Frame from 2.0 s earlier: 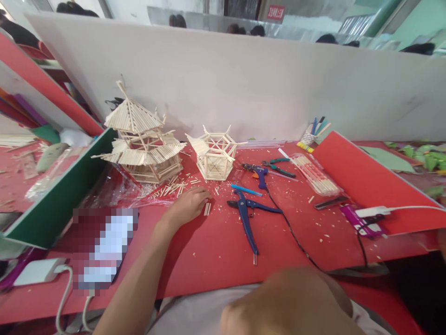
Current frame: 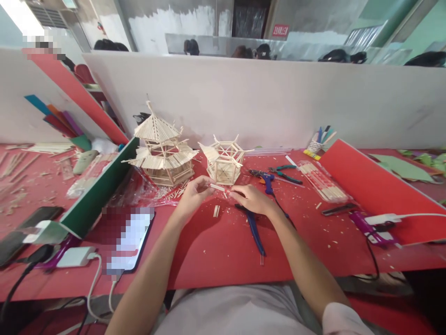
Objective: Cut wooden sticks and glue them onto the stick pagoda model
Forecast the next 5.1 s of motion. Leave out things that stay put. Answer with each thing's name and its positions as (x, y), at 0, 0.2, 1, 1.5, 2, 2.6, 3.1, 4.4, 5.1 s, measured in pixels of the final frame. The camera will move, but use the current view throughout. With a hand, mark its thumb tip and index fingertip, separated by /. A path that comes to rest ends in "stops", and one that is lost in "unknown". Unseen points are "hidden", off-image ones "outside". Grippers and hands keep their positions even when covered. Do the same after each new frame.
long wooden stick: (219, 188) (217, 186) (214, 185) (207, 182) (223, 192) (224, 180) (225, 177) (223, 183) (218, 189)
long wooden stick: hidden hidden hidden hidden (224, 194) (225, 180) (227, 177) (223, 183) (219, 188)
clear plastic chopstick wrapper: (219, 188) (217, 186) (217, 187) (229, 187) (237, 186) (219, 187) (213, 180) (166, 176) hidden
left hand: (217, 188)/(216, 186) (213, 183)/(209, 182) (220, 184)/(217, 185) (184, 170)/(191, 171) (200, 174)/(206, 175) (224, 194)/(224, 197) (222, 201)/(220, 178) (172, 187)/(172, 195) (168, 187)/(166, 195)
right hand: (229, 193)/(230, 200) (231, 193)/(235, 202) (233, 191)/(235, 201) (251, 194)/(255, 205) (251, 200)/(249, 208) (232, 193)/(233, 200) (233, 189)/(235, 197) (230, 195)/(231, 202) (229, 201)/(232, 208)

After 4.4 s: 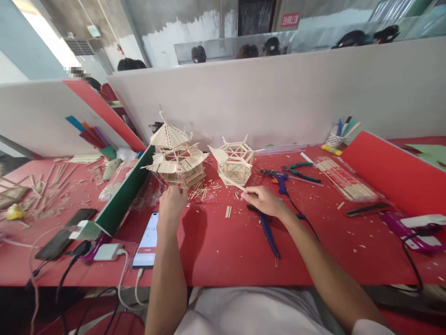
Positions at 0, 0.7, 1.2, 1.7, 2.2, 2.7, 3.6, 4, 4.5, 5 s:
long wooden stick: (233, 183) (229, 189) (230, 189) (228, 188) (242, 186) (251, 180) (231, 191) (231, 186) (255, 177) (253, 176)
long wooden stick: (234, 183) (230, 188) (230, 188) (228, 187) (243, 187) (254, 179) (232, 192) (233, 187) (258, 175) (273, 168)
short wooden stick piece: (227, 212) (227, 212) (227, 212) (227, 212) (229, 207) (233, 203) hidden hidden (234, 199) (235, 195)
left hand: (186, 189)/(186, 196) (182, 189)/(181, 196) (183, 189)/(180, 191) (227, 218)/(230, 209) (225, 209)/(233, 201) (238, 201)/(236, 203) (213, 191)/(222, 191) (214, 183)/(219, 180) (237, 198)/(238, 200) (231, 196)/(233, 199)
right hand: (241, 195)/(243, 202) (240, 201)/(244, 208) (241, 200)/(241, 206) (244, 203)/(232, 205) (240, 199)/(232, 194) (241, 192)/(239, 185) (244, 194)/(237, 193) (245, 194)/(240, 195) (247, 183)/(251, 184) (260, 175)/(263, 174)

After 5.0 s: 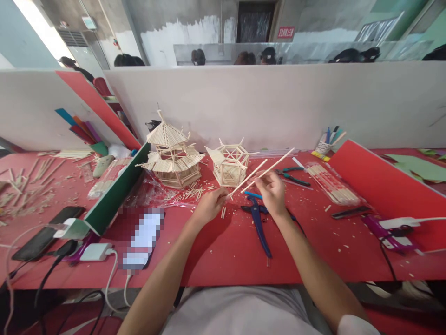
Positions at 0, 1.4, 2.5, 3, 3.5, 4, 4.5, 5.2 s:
long wooden stick: (268, 170) (271, 196) stops
left hand: (226, 197)/(228, 200) (223, 195)/(225, 196) (234, 202)/(230, 201) (231, 201)/(238, 195) (232, 199)/(235, 196) (231, 201)/(231, 202) stops
right hand: (255, 177)/(257, 176) (275, 198)/(272, 198) (231, 197)/(230, 195) (238, 191)/(238, 190) (235, 193)/(235, 193) (233, 194)/(233, 194) (231, 195)/(231, 194) (229, 197)/(229, 193)

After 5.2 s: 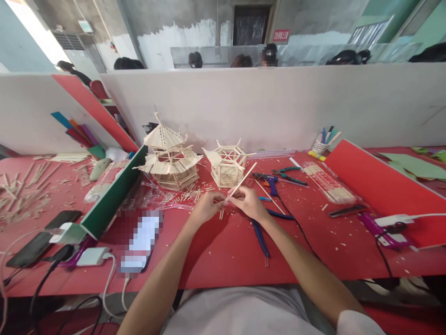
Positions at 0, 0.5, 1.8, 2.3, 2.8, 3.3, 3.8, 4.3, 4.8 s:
long wooden stick: (240, 182) (236, 181) (230, 181) (227, 183) (225, 188) (223, 190) (223, 183) stops
large blue cutting pliers: (255, 222) (255, 222) (237, 210) (232, 212) (231, 215) (228, 208) (225, 207) stops
short wooden stick piece: (226, 201) (223, 198) (217, 199) (212, 202) (210, 205) (209, 205) hidden hidden hidden
left hand: (230, 202)/(228, 206) (223, 200)/(222, 204) (219, 202)/(217, 206) (213, 204)/(213, 208) (211, 209)/(208, 212) (210, 210)/(208, 211) (211, 205)/(209, 207) stops
right hand: (227, 198)/(228, 194) (247, 202)/(253, 202) (228, 205)/(225, 207) (223, 209)/(221, 212) (224, 208)/(224, 215) (222, 202)/(219, 207) (217, 202)/(224, 211) stops

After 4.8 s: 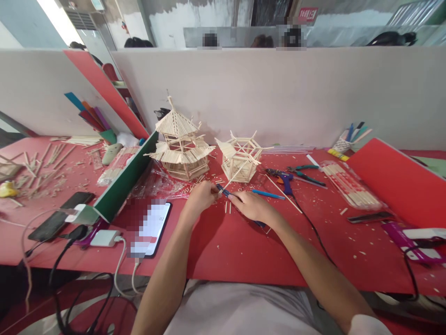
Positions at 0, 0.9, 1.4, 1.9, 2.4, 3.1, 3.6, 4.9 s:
long wooden stick: (236, 175) (235, 175) (237, 184) (239, 179) (234, 182) (238, 174) (234, 176) (232, 182)
large blue cutting pliers: (238, 203) (239, 203) (249, 207) (253, 212) (249, 220) (248, 209) (248, 208) (286, 228)
left hand: (218, 195)/(220, 198) (218, 195)/(220, 198) (219, 203)/(216, 205) (226, 201)/(236, 192) (223, 216)/(232, 208) (226, 202)/(236, 191) (226, 203)/(237, 192) (215, 210)/(228, 201)
right hand: (229, 195)/(233, 207) (229, 196)/(231, 205) (241, 199)/(243, 208) (239, 205)/(242, 208) (235, 213)/(240, 213) (238, 202)/(241, 203) (237, 203)/(240, 203) (250, 203)/(250, 197)

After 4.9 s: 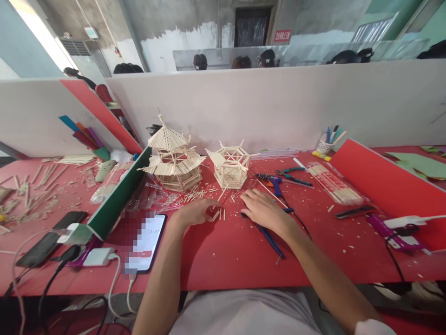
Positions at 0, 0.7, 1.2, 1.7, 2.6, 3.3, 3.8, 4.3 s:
long wooden stick: (225, 190) (229, 192) (226, 192) (224, 192) (224, 190) (233, 191) (247, 187) (247, 188)
left hand: (210, 218)/(222, 209) (215, 218)/(227, 208) (218, 219)/(222, 213) (220, 220)/(222, 214) (218, 219)/(222, 217) (222, 213)/(231, 212) (220, 218)/(228, 211) (220, 219)/(227, 212)
right hand: (243, 208)/(243, 202) (234, 202)/(229, 201) (225, 219)/(227, 213) (225, 221)/(227, 215) (224, 220)/(225, 215) (232, 202)/(230, 200) (238, 197)/(234, 198) (236, 198)/(236, 197)

